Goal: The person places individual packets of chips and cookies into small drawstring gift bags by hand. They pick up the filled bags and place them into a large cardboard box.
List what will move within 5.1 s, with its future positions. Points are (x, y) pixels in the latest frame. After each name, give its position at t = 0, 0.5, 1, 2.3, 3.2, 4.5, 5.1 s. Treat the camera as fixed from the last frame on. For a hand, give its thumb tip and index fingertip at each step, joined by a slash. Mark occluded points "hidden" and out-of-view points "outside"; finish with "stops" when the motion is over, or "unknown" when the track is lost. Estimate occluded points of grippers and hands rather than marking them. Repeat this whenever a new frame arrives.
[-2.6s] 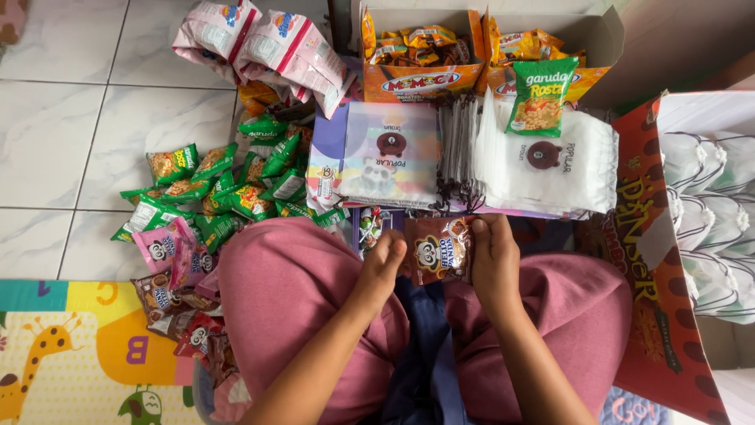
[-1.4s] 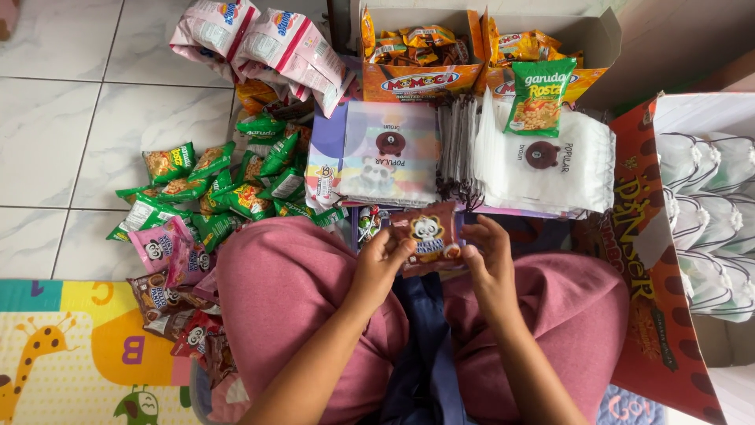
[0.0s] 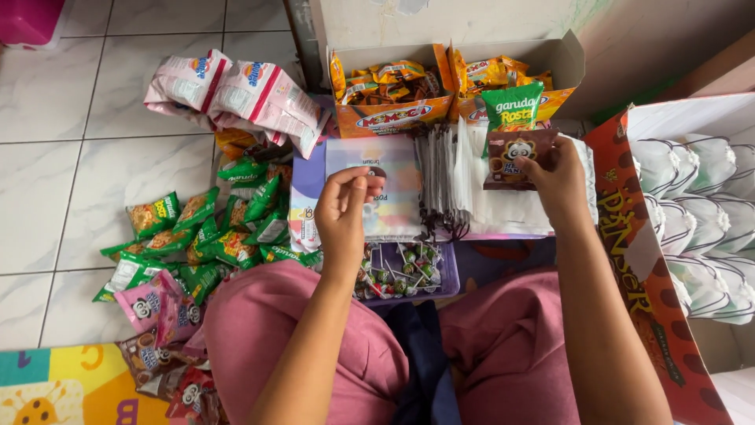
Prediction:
orange Momogi snack packet: hidden hidden (496, 59) (424, 229) (431, 226) (449, 216) (488, 176)
left hand: (361, 179)/(369, 170) (383, 195)/(390, 191) (384, 197)/(391, 193) (409, 214)/(429, 195) (413, 221)/(435, 200) (385, 213)/(399, 233) (329, 194)/(356, 211)
right hand: (517, 161)/(546, 141) (538, 77)/(539, 59) (488, 65)/(508, 60) (457, 215)/(448, 231) (465, 208)/(459, 221) (483, 208)/(472, 224) (512, 197)/(522, 190)

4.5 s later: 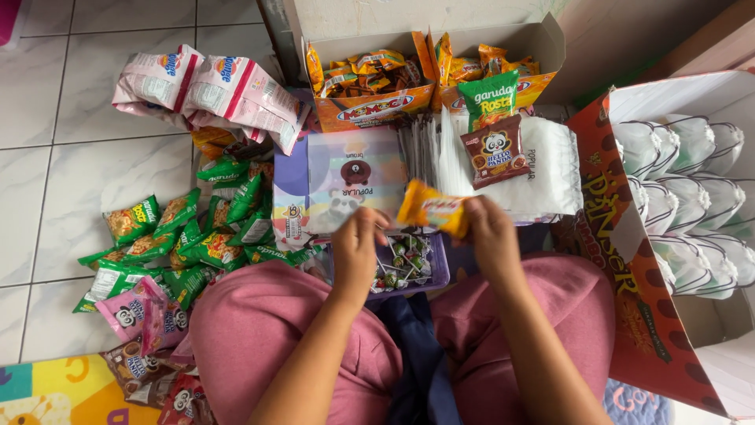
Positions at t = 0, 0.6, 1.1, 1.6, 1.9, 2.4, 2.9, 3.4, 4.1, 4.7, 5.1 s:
green Garuda Rosta snack packet: (490, 100) (490, 100) (490, 100) (490, 100) (490, 100) (490, 100) (484, 104) (511, 91) (414, 253) (382, 254) (396, 264)
orange Momogi snack packet: (433, 210) (471, 166) (477, 175) stops
green lollipop: hidden hidden hidden hidden (457, 247) (500, 191) stops
translucent drawstring bag with bear print: (356, 179) (356, 179) (356, 179) (356, 179) (356, 179) (356, 179) (354, 181) (350, 188) (332, 235) (394, 265) (416, 272)
left hand: (368, 209)/(384, 229) (309, 193)/(339, 209) (292, 191)/(322, 207) (316, 190)/(343, 207) (357, 216)/(360, 199) (352, 243)/(355, 227) (345, 229)/(352, 226) (355, 235)/(352, 234) (378, 268)/(373, 271) (458, 329)/(454, 335) (371, 236)/(341, 197)
right hand: (468, 200)/(458, 216) (497, 187)/(507, 179) (403, 268)/(404, 264) (396, 254)/(394, 256) (482, 241)/(476, 238) (537, 154)/(563, 130) (492, 112)/(484, 65) (544, 65)/(537, 69) (449, 256)/(450, 250) (427, 270)/(427, 248) (431, 265)/(429, 246)

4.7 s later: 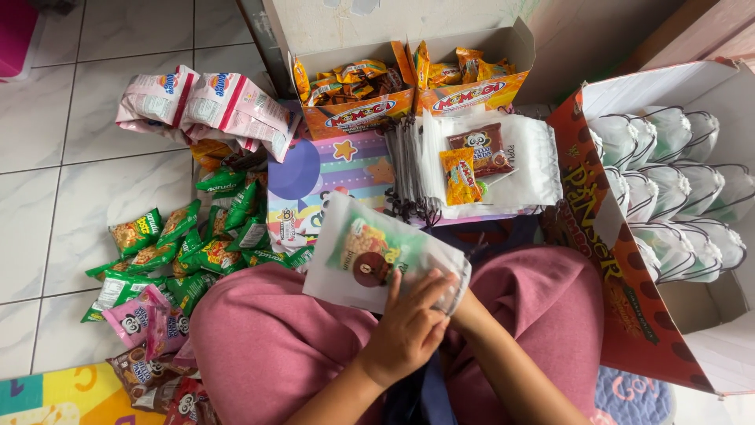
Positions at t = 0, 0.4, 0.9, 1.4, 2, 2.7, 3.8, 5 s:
green Garuda Rosta snack packet: (372, 250) (385, 260) (387, 261) (384, 256) (381, 247) (375, 238) (346, 215) (377, 229)
orange Momogi snack packet: (460, 176) (460, 176) (460, 176) (460, 176) (460, 176) (460, 176) (475, 181) (362, 282)
translucent drawstring bag with bear print: (385, 262) (406, 268) (402, 264) (401, 268) (403, 268) (399, 262) (383, 226) (401, 253)
left hand: (444, 317)/(440, 323) (357, 231)/(329, 197) (350, 230)/(360, 228) (362, 251)/(370, 240) (371, 258)/(372, 242) (375, 256)/(367, 239) (345, 225)/(340, 232) (356, 232)/(362, 236)
right hand: (417, 265)/(416, 245) (421, 261)/(419, 243) (453, 284)/(449, 270) (456, 295)/(451, 282) (456, 292)/(450, 282) (445, 227)/(439, 223) (494, 190)/(498, 169) (425, 231)/(414, 247)

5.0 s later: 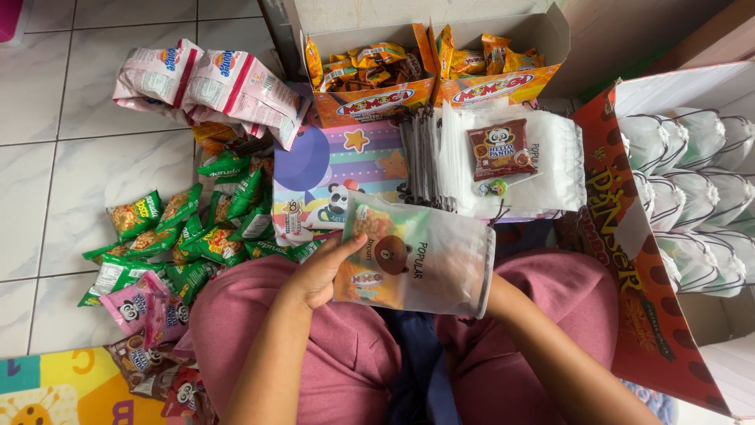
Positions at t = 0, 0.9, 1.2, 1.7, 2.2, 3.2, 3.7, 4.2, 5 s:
brown Hello Panda cookie packet: (501, 149) (501, 149) (501, 149) (497, 151) (523, 120) (411, 253) (394, 259) (389, 256) (389, 251)
green Garuda Rosta snack packet: (387, 228) (369, 259) (361, 273) (372, 264) (372, 249) (380, 285) hidden hidden hidden
orange Momogi snack packet: (369, 283) hidden hidden (362, 200) (343, 196) hidden hidden hidden hidden
translucent drawstring bag with bear print: (412, 256) (399, 249) (399, 259) (405, 237) (393, 220) (420, 259) (424, 266) stops
left hand: (365, 229)/(370, 234) (348, 229)/(400, 256) (333, 230)/(358, 231) (343, 231)/(355, 226) (328, 215)/(345, 206) (354, 226)/(376, 231) (378, 250)/(381, 242) (377, 249)/(374, 223) (377, 252)/(375, 222)
right hand: (439, 234)/(426, 249) (432, 310)/(432, 310) (498, 323)/(491, 336) (503, 143)/(492, 122) (539, 121)/(539, 86) (465, 243)/(455, 224) (444, 246)/(435, 226) (428, 248)/(418, 227) (432, 260)/(420, 236)

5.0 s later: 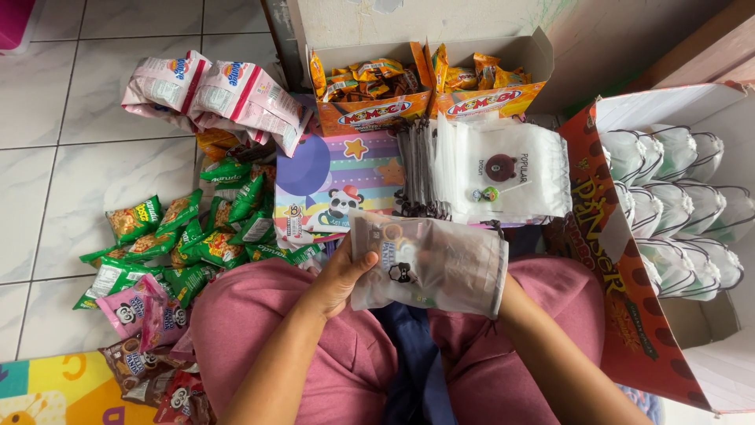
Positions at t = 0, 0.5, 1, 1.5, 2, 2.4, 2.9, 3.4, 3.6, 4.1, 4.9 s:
brown Hello Panda cookie packet: (389, 250) (384, 249) (358, 224) (360, 223) (369, 234) (368, 232) (370, 236) (368, 233) (370, 237) (346, 213) hidden
green Garuda Rosta snack packet: hidden hidden (389, 254) (391, 258) (391, 273) (384, 274) (380, 276) (381, 274) (381, 277) (374, 245) (353, 194)
green lollipop: (490, 194) (490, 194) (490, 194) (529, 174) (430, 249) (407, 256) (415, 262) (423, 267) (421, 272) hidden hidden
translucent drawstring bag with bear print: (427, 263) (423, 265) (401, 230) (405, 230) (408, 245) (406, 247) (407, 251) (405, 247) (407, 252) (384, 215) (347, 222)
left hand: (376, 252)/(374, 225) (379, 257)/(373, 234) (346, 220)/(358, 221) (354, 229)/(355, 222) (367, 233)/(367, 227) (364, 231)/(366, 228) (368, 230)/(369, 226) (365, 230)/(365, 230) (367, 231)/(371, 233) (339, 215)/(339, 210) (310, 292)/(329, 241)
right hand: (430, 259)/(418, 237) (419, 259)/(407, 236) (497, 195)/(486, 171) (530, 181)/(547, 162) (443, 264)/(436, 244) (436, 256)/(424, 243) (433, 249)/(415, 247) (431, 277)/(422, 264) (420, 263)/(411, 263) (443, 218)/(419, 214) (367, 302)/(364, 299)

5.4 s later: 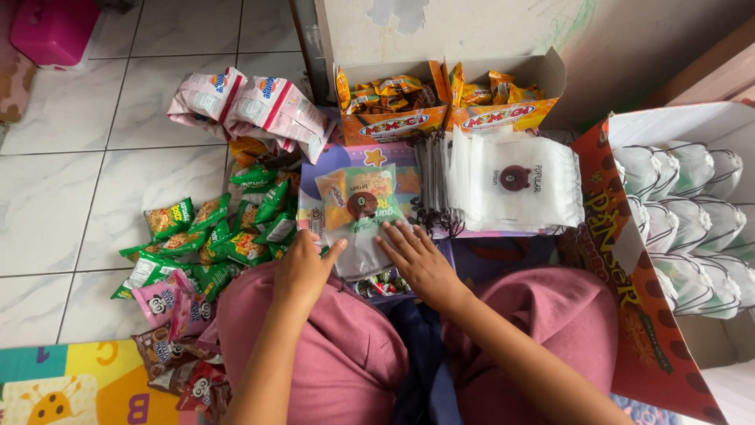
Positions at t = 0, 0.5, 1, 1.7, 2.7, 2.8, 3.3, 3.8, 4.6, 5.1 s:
green Garuda Rosta snack packet: (373, 195) (373, 195) (373, 195) (368, 194) (368, 182) (368, 182) (584, 229) outside hidden hidden
orange Momogi snack packet: (334, 198) (334, 198) (334, 198) (333, 193) (331, 182) (331, 182) hidden hidden hidden hidden
translucent drawstring bag with bear print: (363, 218) (363, 218) (365, 210) (358, 207) (356, 200) (356, 200) (394, 221) outside (752, 293) outside
left hand: (344, 243)/(316, 241) (343, 259)/(335, 262) (330, 279)/(328, 265) (251, 269)/(253, 272) (345, 264)/(345, 214) (343, 265)/(344, 214) (327, 217)/(327, 198) (330, 228)/(328, 207) (322, 230)/(318, 211) (333, 219)/(340, 206)
right hand: (400, 262)/(376, 239) (400, 253)/(380, 231) (417, 257)/(413, 244) (460, 253)/(457, 253) (374, 225)/(346, 203) (373, 225)/(345, 203) (412, 232)/(403, 210) outside outside outside

